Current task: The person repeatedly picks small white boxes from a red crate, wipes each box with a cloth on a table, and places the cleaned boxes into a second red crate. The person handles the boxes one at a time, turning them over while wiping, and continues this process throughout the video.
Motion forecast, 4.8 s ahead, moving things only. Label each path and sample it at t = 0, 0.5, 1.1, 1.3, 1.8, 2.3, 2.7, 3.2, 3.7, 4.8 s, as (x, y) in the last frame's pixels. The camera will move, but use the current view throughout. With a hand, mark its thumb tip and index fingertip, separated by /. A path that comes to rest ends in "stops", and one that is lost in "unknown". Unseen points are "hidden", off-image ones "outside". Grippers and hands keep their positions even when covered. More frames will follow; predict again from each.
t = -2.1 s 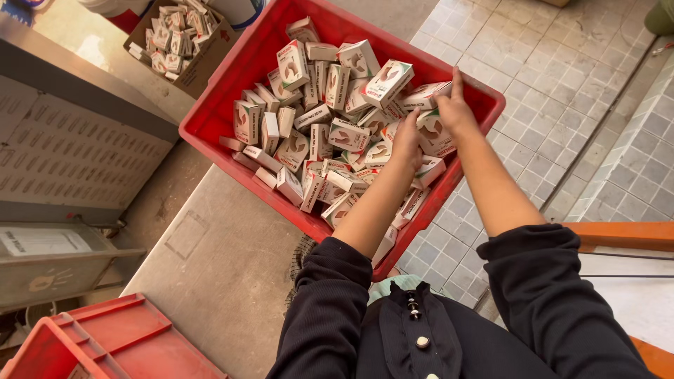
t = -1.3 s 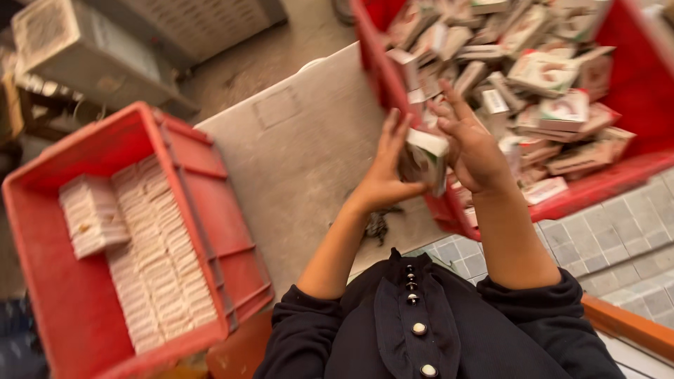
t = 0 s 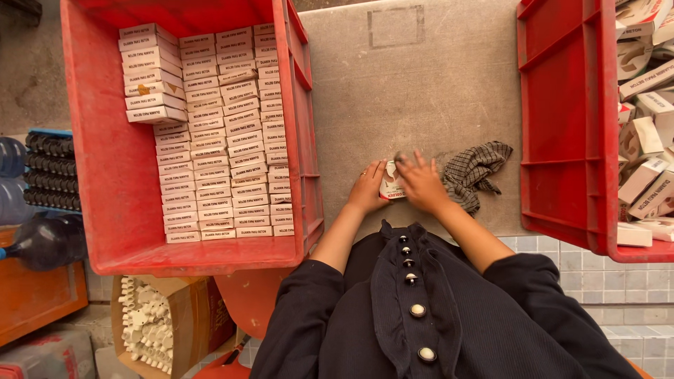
left hand: (387, 203)/(386, 159) (387, 203)/(384, 158) (385, 202)/(380, 155) (388, 206)/(379, 154) (386, 205)/(374, 153) stops
right hand: (399, 180)/(393, 163) (397, 191)/(392, 165) (392, 222)/(380, 198) (394, 187)/(390, 156) (383, 189)/(381, 160) (381, 200)/(376, 171) (377, 200)/(373, 170) (386, 223)/(372, 198) (388, 226)/(370, 201) (437, 193)/(419, 182)

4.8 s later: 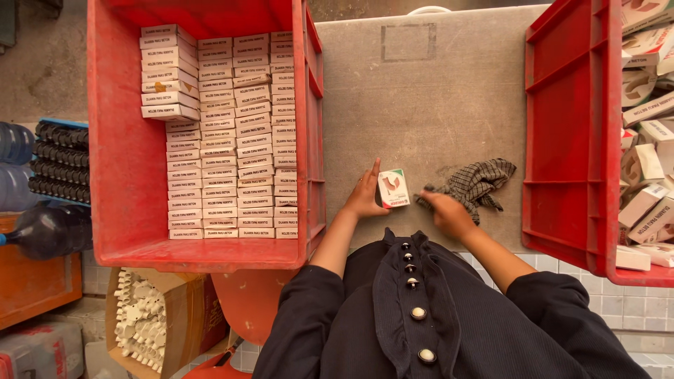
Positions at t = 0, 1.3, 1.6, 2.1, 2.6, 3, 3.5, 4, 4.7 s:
dark checkered cloth: (474, 185) (470, 184) (475, 182) (468, 183) (468, 179) (460, 179) (447, 169) (443, 166) (436, 171)
left hand: (387, 213)/(377, 158) (396, 207)/(387, 151) (402, 207)/(388, 151) (388, 205)/(395, 153) (389, 214)/(389, 164) (388, 211)/(385, 165) (388, 212)/(380, 163) (387, 214)/(375, 160) (385, 209)/(374, 161)
right hand: (438, 204)/(421, 192) (399, 230)/(388, 200) (400, 194)/(395, 167) (424, 198)/(424, 184) (411, 185)/(409, 164) (406, 209)/(397, 195) (400, 186)/(393, 171) (384, 185)/(379, 170) (383, 208)/(378, 202)

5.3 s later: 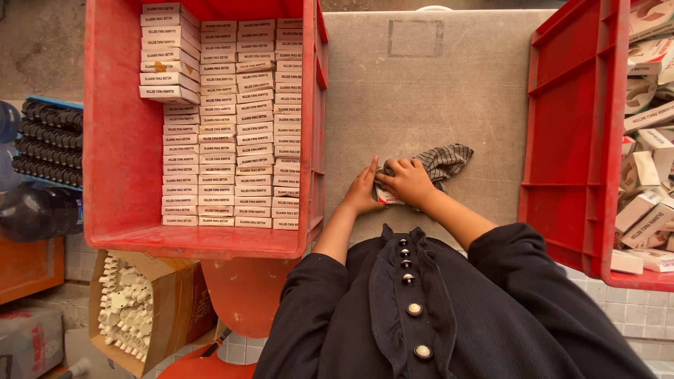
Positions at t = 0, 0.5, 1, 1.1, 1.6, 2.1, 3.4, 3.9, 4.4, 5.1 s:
small white printed box: (388, 191) (390, 184) (406, 181) (412, 182) (411, 182) (412, 181) (394, 179) (401, 184) (402, 185) (391, 166)
dark checkered cloth: (439, 165) (435, 172) (444, 167) (443, 170) (443, 167) (440, 171) (446, 172) (446, 175) (446, 171) (435, 185)
left hand: (384, 208)/(376, 157) (387, 208)/(374, 155) (405, 206)/(402, 150) (409, 204)/(407, 150) (411, 201)/(403, 147) (410, 202)/(403, 147) (407, 180)/(389, 162) (417, 192)/(400, 168) (416, 205)/(399, 171) (386, 193)/(374, 145)
right hand: (382, 185)/(380, 176) (418, 191)/(416, 176) (411, 183)/(404, 178) (415, 175)/(411, 166) (415, 172)/(407, 161) (417, 168)/(410, 160) (423, 179)/(421, 170) (425, 199)/(421, 191) (407, 182)/(417, 177) (422, 159)/(425, 153)

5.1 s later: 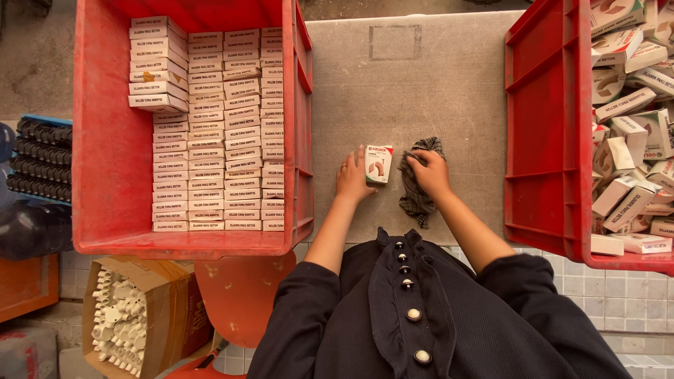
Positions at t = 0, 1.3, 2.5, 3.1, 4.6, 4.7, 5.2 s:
small white printed box: (378, 165) (382, 181) (159, 131) (168, 111) (161, 112) (165, 113) (147, 113)
dark checkered cloth: (421, 181) (459, 173) (450, 178) stops
left hand: (374, 191)/(360, 145) (380, 203)/(380, 150) (151, 134)/(123, 134) (134, 110)/(132, 117) (123, 109)/(142, 122) (128, 105)/(147, 119) (101, 74)/(127, 76)
right hand: (408, 157)/(410, 151) (426, 192)/(425, 185) (126, 120)/(150, 122) (146, 108)/(176, 104) (115, 82)/(147, 84) (132, 82)/(157, 89) (241, 74)/(234, 70)

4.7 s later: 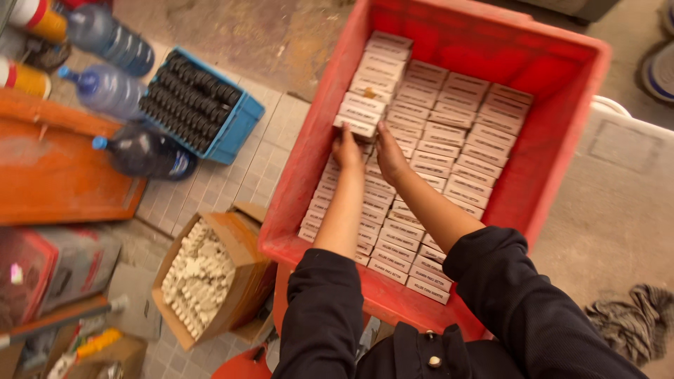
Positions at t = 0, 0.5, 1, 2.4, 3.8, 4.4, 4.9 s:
dark checkered cloth: (632, 323) (632, 323) (632, 323) (632, 323) (662, 334) (654, 334) (646, 330)
small white printed box: hidden hidden hidden outside (567, 292) (560, 290) (550, 286)
left hand: (345, 116)/(343, 127) (367, 94)/(369, 94) outside outside (538, 302)/(584, 267) (542, 309)/(572, 264) (539, 305)/(566, 261)
right hand: (380, 106)/(377, 110) (528, 159)/(510, 145) outside outside (602, 295)/(606, 285) (557, 300)/(575, 274) (540, 292)/(556, 267)

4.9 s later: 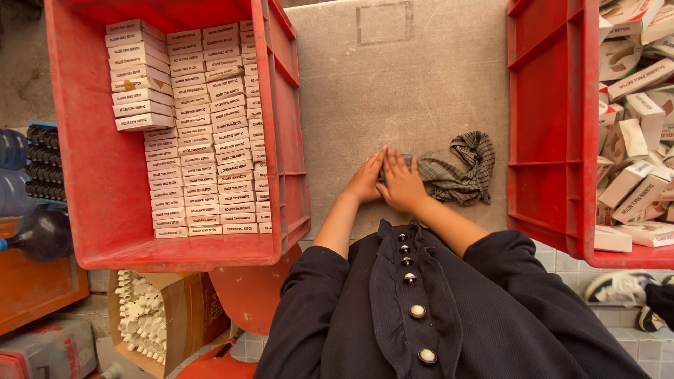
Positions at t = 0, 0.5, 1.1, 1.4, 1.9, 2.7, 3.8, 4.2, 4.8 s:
left hand: (383, 195)/(384, 148) (386, 201)/(385, 147) (386, 198)/(383, 146) (385, 201)/(382, 147) (383, 202)/(380, 147) (383, 195)/(367, 141) (386, 198)/(380, 137) (385, 197)/(384, 141) (376, 197)/(372, 145)
right hand: (373, 184)/(381, 157) (413, 165)/(405, 147) (383, 188)/(388, 160) (385, 201)/(378, 175) (420, 192)/(404, 183) (379, 205)/(371, 181) (407, 190)/(395, 186) (400, 178)/(392, 169) (390, 212)/(380, 193)

